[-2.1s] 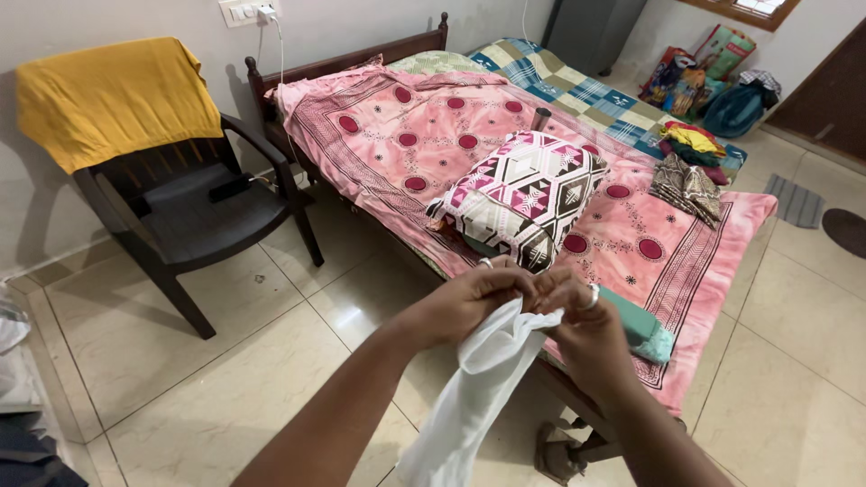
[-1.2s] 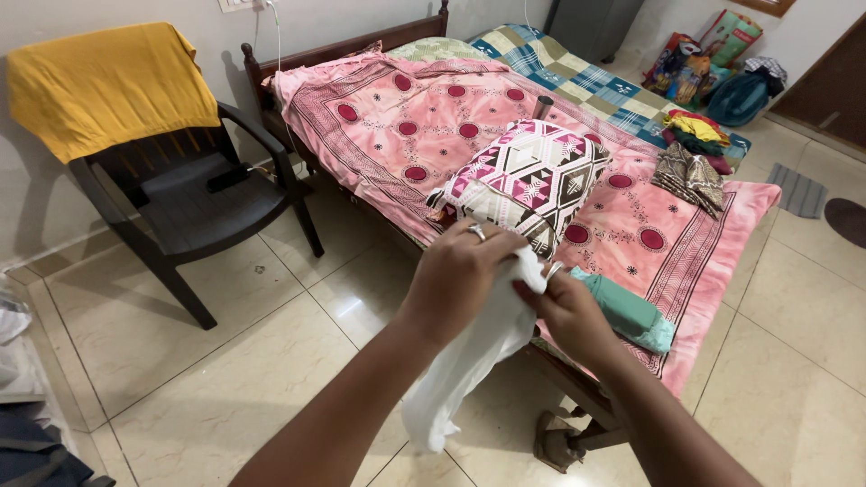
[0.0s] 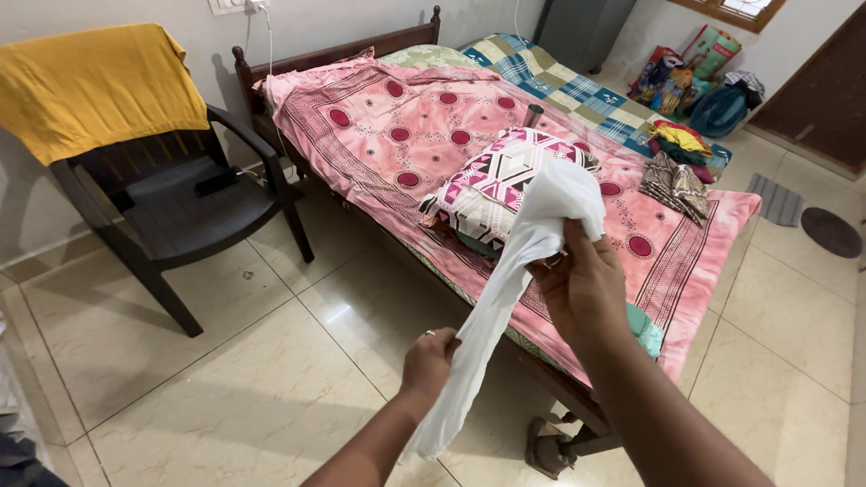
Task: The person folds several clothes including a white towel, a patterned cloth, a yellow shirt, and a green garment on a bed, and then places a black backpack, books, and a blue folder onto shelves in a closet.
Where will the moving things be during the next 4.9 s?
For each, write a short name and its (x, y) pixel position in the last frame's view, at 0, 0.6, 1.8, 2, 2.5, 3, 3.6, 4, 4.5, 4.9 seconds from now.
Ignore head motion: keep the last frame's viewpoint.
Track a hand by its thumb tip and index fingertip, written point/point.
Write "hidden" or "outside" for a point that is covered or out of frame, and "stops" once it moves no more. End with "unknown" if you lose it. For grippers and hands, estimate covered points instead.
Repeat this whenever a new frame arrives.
white towel: (507, 291) (525, 306) (486, 412) (501, 404) (522, 368) (502, 404) (486, 367) (509, 401) (495, 468) (467, 459)
left hand: (456, 340)/(455, 333) (481, 377)/(462, 356) (465, 324)/(512, 343) (466, 346)/(504, 369) (526, 364)/(524, 360) (531, 359)/(545, 345) (479, 337)/(481, 316) (465, 441)/(495, 394) (500, 453)/(520, 444) (505, 401)/(498, 409)
right hand: (579, 218)/(561, 213) (618, 248)/(591, 223) (518, 429)/(510, 428) (547, 355)/(531, 350) (553, 340)/(541, 334) (557, 354)/(565, 317) (533, 341)/(526, 326) (555, 337)/(555, 323) (525, 427)/(492, 366) (485, 441)/(476, 424)

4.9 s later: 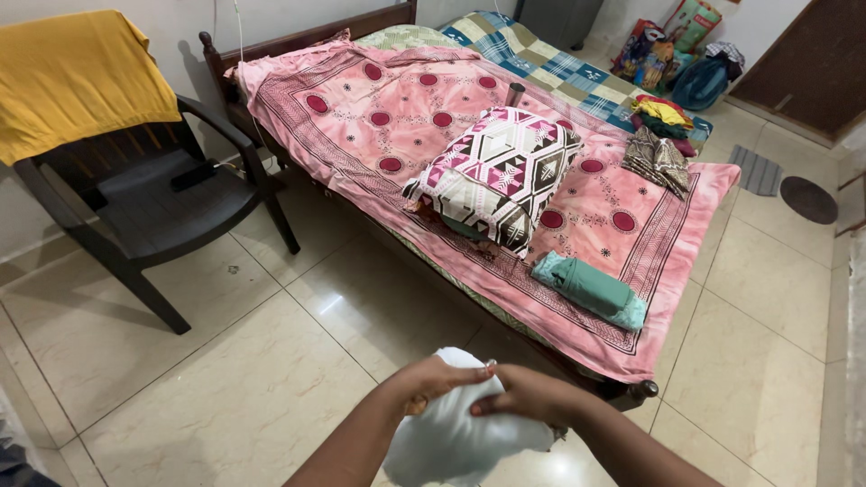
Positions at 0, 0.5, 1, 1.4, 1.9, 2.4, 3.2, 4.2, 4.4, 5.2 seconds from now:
white towel: (457, 433) (438, 391) (475, 361) (437, 369) (469, 357) (477, 372) (482, 403) (566, 393) (598, 420) (710, 333)
left hand: (491, 374)/(486, 382) (462, 334)/(448, 342) (409, 334)/(426, 333) (410, 330)/(447, 325) (442, 338)/(478, 328) (422, 326)/(474, 325) (469, 347)/(470, 353) (489, 363)/(484, 364) (582, 393)/(577, 381) (692, 307)/(678, 310)
right hand: (473, 414)/(464, 399) (470, 378)/(477, 370) (484, 331)/(483, 343) (456, 353)/(453, 350) (482, 353)/(495, 346) (495, 346)/(474, 354) (496, 376)/(519, 359) (588, 391)/(618, 378) (619, 408)/(654, 375) (804, 342)/(734, 334)

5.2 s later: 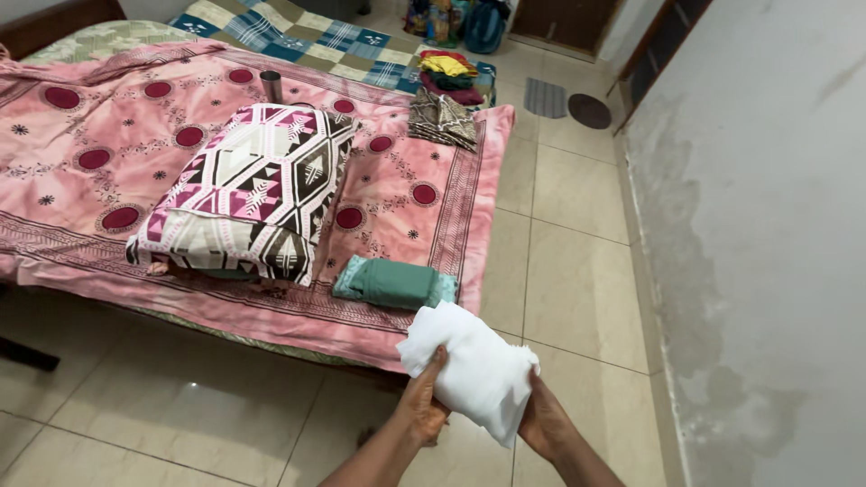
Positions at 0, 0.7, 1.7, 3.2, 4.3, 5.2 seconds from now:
white towel: (470, 369) (433, 286) (437, 254) (432, 257) (355, 310) hidden
left hand: (443, 348)/(448, 340) (419, 293)/(424, 306) (434, 280)/(419, 257) (430, 280)/(421, 256) (451, 256)/(443, 227) (466, 194)/(457, 175)
right hand: (544, 362)/(497, 357) (451, 285)/(451, 289) (447, 295)/(427, 259) (442, 280)/(437, 256) (590, 287)/(604, 250) (594, 213)/(605, 188)

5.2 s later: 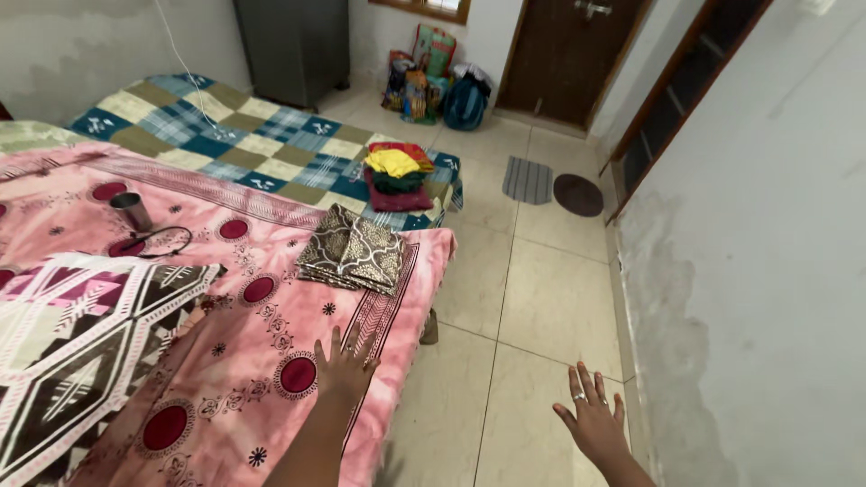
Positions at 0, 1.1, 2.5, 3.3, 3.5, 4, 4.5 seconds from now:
brown patterned folded cloth: (352, 252) (391, 251) (449, 177) (418, 144) (390, 155) (400, 149) (392, 155)
brown patterned folded cloth: hidden hidden (335, 265) (335, 265) (335, 265) (354, 258) (350, 299)
left hand: (378, 362)/(373, 332) (395, 286)/(379, 267) (420, 191)/(420, 204) (378, 163)/(401, 170) (386, 180)/(390, 184) (334, 218)/(326, 238) (313, 247)/(312, 253)
right hand: (554, 408)/(572, 370) (536, 305)/(537, 280) (478, 197)/(479, 192) (437, 168)/(433, 169) (410, 177)/(409, 175) (420, 166)/(420, 163) (415, 165)/(414, 164)

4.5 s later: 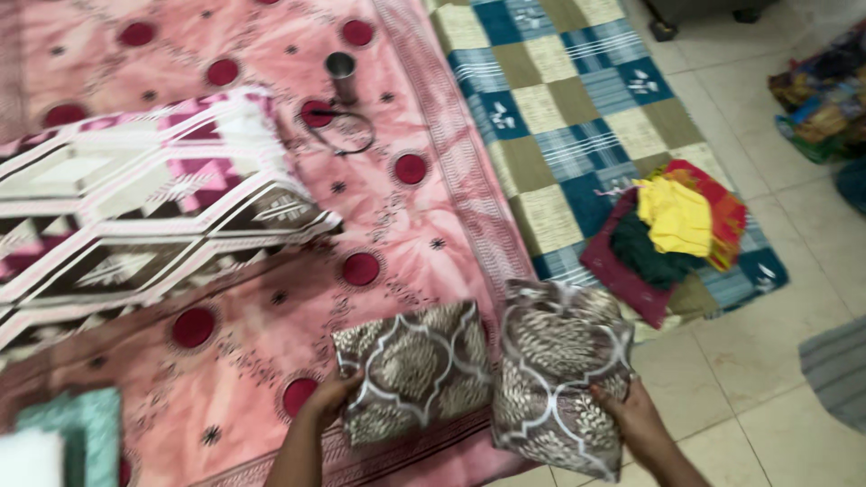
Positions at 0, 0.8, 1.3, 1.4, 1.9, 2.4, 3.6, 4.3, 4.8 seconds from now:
brown patterned folded cloth: (562, 376) (343, 440) (320, 420) (332, 416) (305, 415) (303, 408) outside stops
brown patterned folded cloth: (411, 371) (388, 380) (413, 349) (414, 349) hidden hidden hidden hidden hidden
yellow garment: (674, 216) (674, 216) (674, 216) (674, 216) (674, 216) (674, 216) (674, 216) (674, 216) (614, 243)
left hand: (366, 366)/(365, 363) (331, 419)/(329, 411) (347, 385)/(344, 371) (352, 395)/(347, 378) (329, 400)/(337, 389) (327, 386)/(314, 386) (435, 312)/(424, 295) (571, 259)/(546, 245) (561, 240)/(559, 243)
right hand: (597, 388)/(604, 364) (405, 377)/(392, 347) (442, 379)/(414, 356) (442, 378)/(420, 362) (399, 361)/(395, 345) (398, 372)/(388, 338) (698, 449)/(736, 409) (769, 411)/(788, 377) (760, 380)/(762, 350)

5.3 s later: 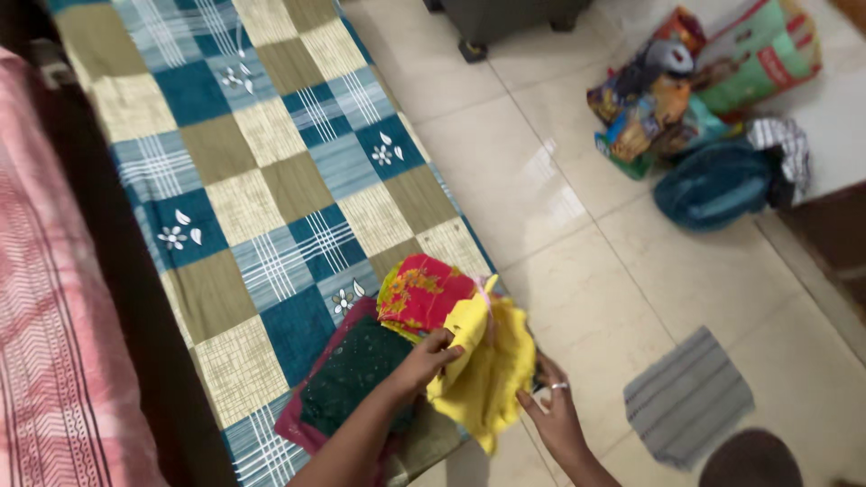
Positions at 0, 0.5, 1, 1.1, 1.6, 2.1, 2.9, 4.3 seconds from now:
yellow garment: (483, 365) (437, 401) outside outside outside outside outside outside
left hand: (458, 351)/(454, 349) (393, 411)/(422, 372) outside outside outside outside outside outside
right hand: (520, 397)/(534, 364) (478, 370)/(478, 339) (434, 430)/(411, 414) (430, 436)/(415, 405) outside outside outside outside

